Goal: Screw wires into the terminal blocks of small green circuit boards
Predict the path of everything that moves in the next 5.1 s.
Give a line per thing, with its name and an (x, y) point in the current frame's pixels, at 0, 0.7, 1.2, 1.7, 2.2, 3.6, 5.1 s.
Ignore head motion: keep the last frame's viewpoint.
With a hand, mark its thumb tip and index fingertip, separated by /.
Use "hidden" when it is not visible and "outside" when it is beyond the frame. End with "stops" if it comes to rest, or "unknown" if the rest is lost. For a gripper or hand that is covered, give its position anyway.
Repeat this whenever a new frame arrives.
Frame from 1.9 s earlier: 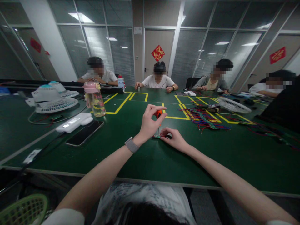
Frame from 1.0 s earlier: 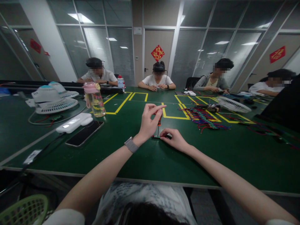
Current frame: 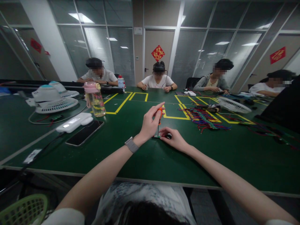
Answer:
orange-handled screwdriver: (159, 120) (159, 121) (159, 121) (159, 121) (157, 121) (150, 132) (150, 123)
small green circuit board with wires: (158, 137) (158, 136) (158, 137) (158, 137) (158, 137) (159, 137) (231, 141)
left hand: (162, 111)/(166, 104) (164, 112)/(167, 108) (161, 110)/(165, 105) (161, 111)/(165, 103) (161, 111)/(163, 105) (155, 140)/(155, 137) (162, 120)/(155, 125)
right hand: (161, 138)/(159, 134) (161, 138)/(159, 134) (161, 138)/(160, 136) (162, 137)/(160, 138) (161, 138)/(158, 140) (161, 138)/(159, 140) (234, 144)/(235, 142)

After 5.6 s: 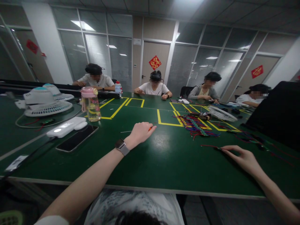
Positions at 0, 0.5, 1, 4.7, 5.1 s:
orange-handled screwdriver: (146, 129) (145, 129) (145, 129) (148, 141) (147, 140)
left hand: (156, 127)/(150, 131) (156, 127)/(150, 131) (157, 127)/(151, 132) (162, 142)/(158, 141) (162, 141)/(158, 141)
right hand: (222, 153)/(223, 150) (223, 151)/(223, 150) (220, 154)/(217, 150) (166, 115)/(169, 116) unknown

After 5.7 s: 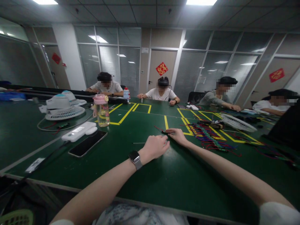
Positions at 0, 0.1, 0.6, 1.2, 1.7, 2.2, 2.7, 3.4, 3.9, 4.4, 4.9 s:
orange-handled screwdriver: (151, 142) (150, 135) (158, 136) (160, 137) (164, 135) (165, 136) stops
small green circuit board with wires: (165, 133) (166, 139) (159, 153) stops
left hand: (169, 141)/(166, 141) (163, 130)/(165, 128) (159, 119)/(158, 125) (161, 120)/(160, 126) (169, 125)/(172, 123) (171, 128)/(174, 124) (171, 129)/(171, 126) (171, 127)/(173, 125) (171, 128)/(172, 125) (170, 128)/(171, 126) (167, 126)/(170, 123)
right hand: (169, 134)/(165, 132) (168, 142)/(164, 139) (163, 157)/(159, 147) (163, 157)/(159, 146) (162, 157)/(159, 147) (161, 156)/(159, 149) (161, 156)/(159, 148) (162, 156)/(160, 153) (163, 156)/(161, 153) (163, 156)/(161, 154) (162, 157)/(159, 153)

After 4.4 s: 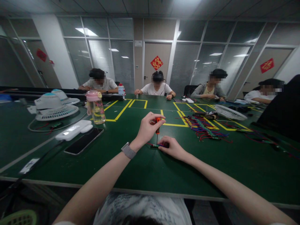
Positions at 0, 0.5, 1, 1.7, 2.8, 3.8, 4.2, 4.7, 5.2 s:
left hand: (164, 120)/(165, 118) (161, 118)/(165, 115) (163, 120)/(164, 117) (158, 117)/(163, 114) (163, 120)/(164, 117) (161, 119)/(163, 117) (162, 120)/(164, 118) (159, 118)/(161, 115) (163, 121)/(162, 118)

